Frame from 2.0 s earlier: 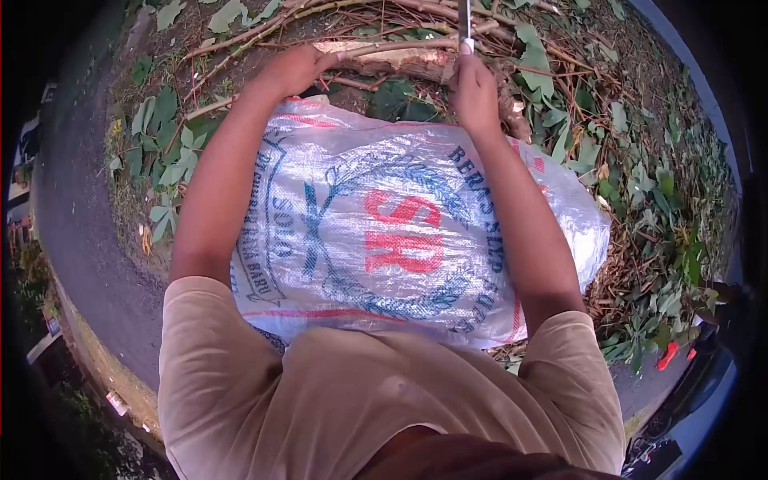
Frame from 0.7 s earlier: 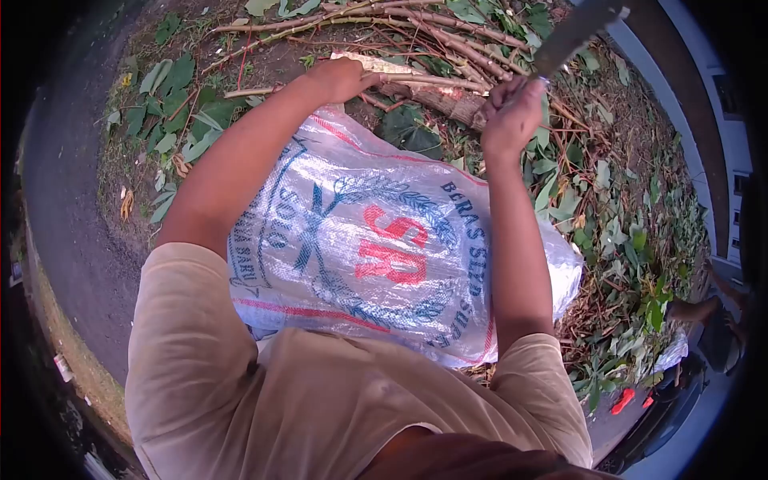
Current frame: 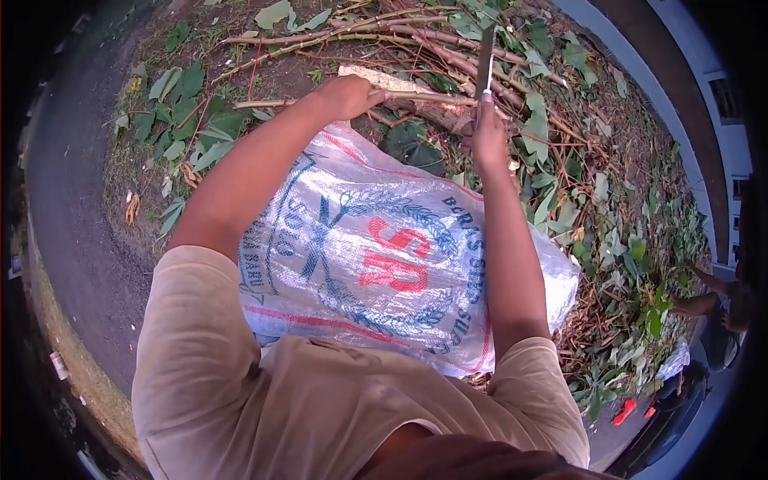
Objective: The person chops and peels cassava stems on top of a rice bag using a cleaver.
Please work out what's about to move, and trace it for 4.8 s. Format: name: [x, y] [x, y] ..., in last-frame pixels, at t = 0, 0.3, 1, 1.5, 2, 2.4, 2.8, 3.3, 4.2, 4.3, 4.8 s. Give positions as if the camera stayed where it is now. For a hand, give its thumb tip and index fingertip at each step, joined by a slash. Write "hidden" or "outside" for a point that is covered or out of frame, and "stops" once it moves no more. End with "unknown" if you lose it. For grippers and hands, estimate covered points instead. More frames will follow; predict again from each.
steel cleaver: [485, 66] [540, 52] [452, 81] [482, 84] [480, 87] [478, 89] [491, 92] [530, 53] [605, 94] [519, 106] [528, 127]
bare cassava stem: [402, 95] [407, 93] [377, 94] [410, 94] [402, 91] [410, 88] [411, 89] [421, 97] [420, 99] [418, 79] [412, 91]
left hand: [390, 98]/[354, 105] [394, 95]/[368, 102] [333, 103]/[298, 110] [378, 94]/[335, 98] [370, 86]/[331, 89] [378, 88]/[346, 79] [383, 93]/[352, 83] [388, 91]/[345, 94] [381, 93]/[339, 94] [385, 83]/[340, 89] [380, 94]/[340, 82]
right hand: [488, 97]/[472, 117] [538, 86]/[511, 99] [464, 110]/[451, 138] [491, 106]/[469, 131] [512, 110]/[487, 120] [488, 96]/[469, 116] [490, 111]/[470, 128] [542, 91]/[512, 108] [582, 134]/[543, 122] [516, 115]/[492, 129] [560, 99]/[525, 107]

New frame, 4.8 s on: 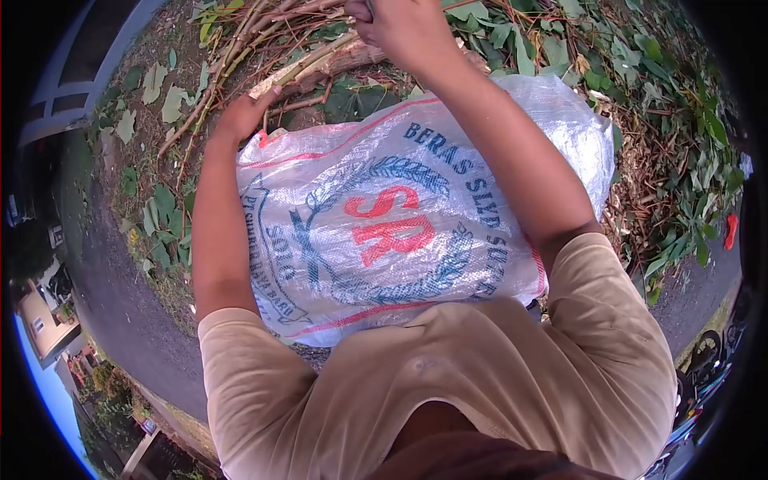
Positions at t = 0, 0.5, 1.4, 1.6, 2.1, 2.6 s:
steel cleaver: [366, 8] outside outside [334, 15] outside [334, 20]
bare cassava stem: [307, 61] [313, 59] [280, 29] hidden hidden hidden
left hand: [279, 91]/[251, 108] [278, 85]/[251, 100] [261, 59]/[236, 91] [304, 81]/[272, 76] [276, 110]/[257, 79] [274, 82]/[277, 73]
right hand: outside [360, 1]/[356, 38] outside/[361, 13] [356, 26]/[357, 55] [361, 25]/[360, 53] [348, 31]/[354, 53]

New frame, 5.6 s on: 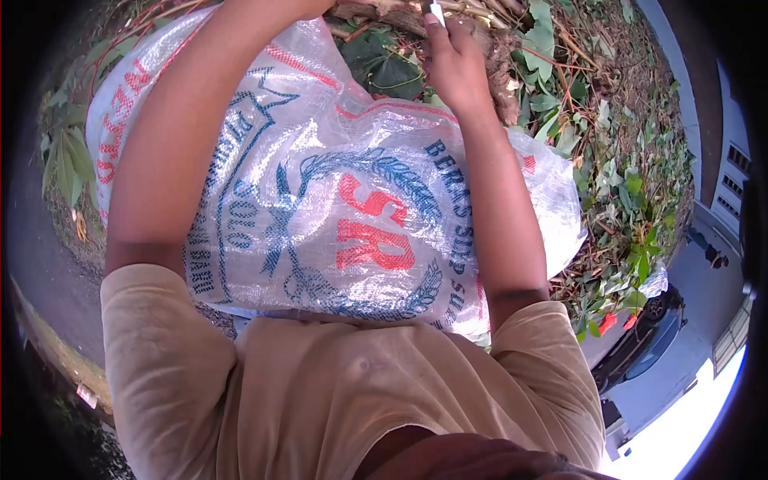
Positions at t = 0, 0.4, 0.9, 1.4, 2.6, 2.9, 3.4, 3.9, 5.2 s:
steel cleaver: [434, 10] outside outside outside outside outside outside outside outside
right hand: [432, 21]/[429, 34] [433, 22]/[433, 37] [462, 25]/[459, 31] [438, 25]/[433, 42] [481, 4]/[453, 4] [455, 9]/[432, 15] [447, 8]/[430, 13] [444, 14]/[423, 23] [415, 30]/[403, 40]

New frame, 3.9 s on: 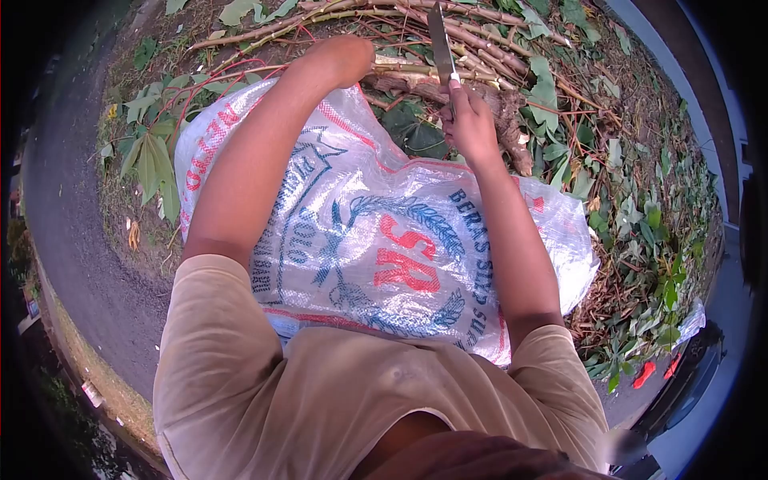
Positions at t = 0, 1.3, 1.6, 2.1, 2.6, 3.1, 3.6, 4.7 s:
steel cleaver: [442, 48] [411, 67] [421, 59] [432, 62] [426, 69] [435, 70] [451, 76] [469, 96]
right hand: [453, 85]/[440, 93] [433, 100]/[427, 109] [438, 94]/[430, 107] [450, 95]/[439, 114] [447, 101]/[440, 119] [453, 102]/[442, 121] [471, 103]/[461, 117] [494, 123]/[476, 139]

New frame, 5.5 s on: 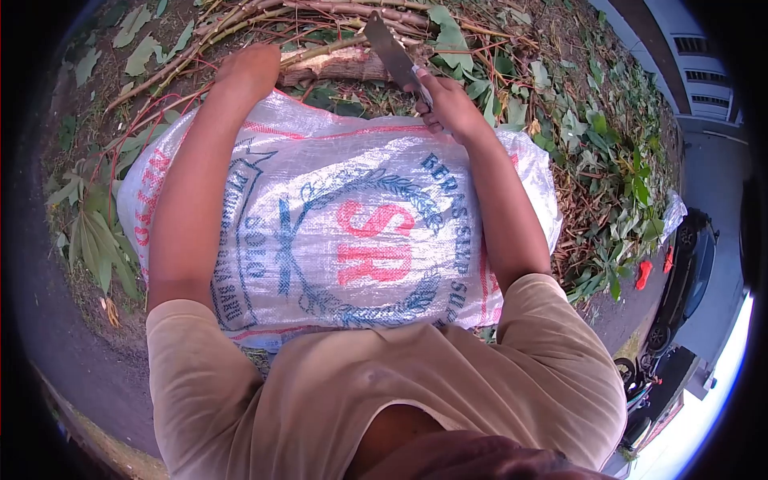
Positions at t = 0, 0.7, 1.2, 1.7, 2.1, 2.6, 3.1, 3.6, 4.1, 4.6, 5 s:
steel cleaver: [392, 53] [395, 54] [395, 56] [394, 28] [347, 56] [345, 51] [348, 58] [321, 70] [314, 61] [307, 68] [321, 66]
leafy green cassava stem: [302, 55] [298, 53] [297, 52] [295, 53] [295, 52] [298, 52] [297, 52] [278, 61] stops
left hand: [266, 63]/[263, 63] [269, 62]/[261, 65] [262, 63]/[261, 64] [267, 62]/[262, 62] [271, 63]/[264, 64] [269, 68]/[261, 68] [271, 64]/[263, 64] [255, 72]/[243, 74] [251, 70]/[241, 75] [253, 67]/[242, 72] [257, 72]/[245, 77]
right hand: [425, 70]/[410, 87] [402, 73]/[388, 80] [393, 76]/[389, 81] [386, 76]/[382, 72] [368, 97]/[369, 80] [377, 88]/[375, 70] [377, 90]/[373, 79] [360, 101]/[354, 87] [356, 99]/[348, 80] [350, 104]/[344, 89] [358, 96]/[349, 79]

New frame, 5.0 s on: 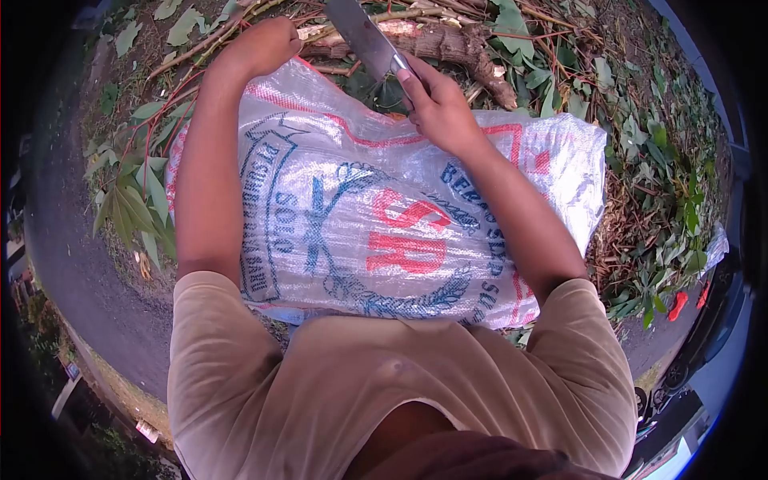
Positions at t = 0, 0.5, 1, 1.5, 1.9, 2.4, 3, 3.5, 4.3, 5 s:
steel cleaver: [364, 41] [368, 43] [373, 46] [404, 19] [381, 33] [366, 41] [435, 16] [445, 29] outside [408, 15]
left hand: [297, 44]/[285, 49] [299, 43]/[289, 45] [298, 45]/[286, 49] [296, 46]/[285, 50] [298, 48]/[287, 51] [298, 48]/[284, 52] [297, 50]/[283, 56] [292, 48]/[281, 53] [281, 44]/[270, 50] [292, 31]/[270, 43]
right hand: [402, 74]/[394, 55] [402, 80]/[401, 63] [406, 75]/[404, 58] [421, 59]/[426, 34] [409, 71]/[408, 59] [403, 69]/[403, 54] [450, 40]/[445, 29] [461, 47]/[462, 54] [447, 35]/[450, 41] [447, 45]/[430, 62]

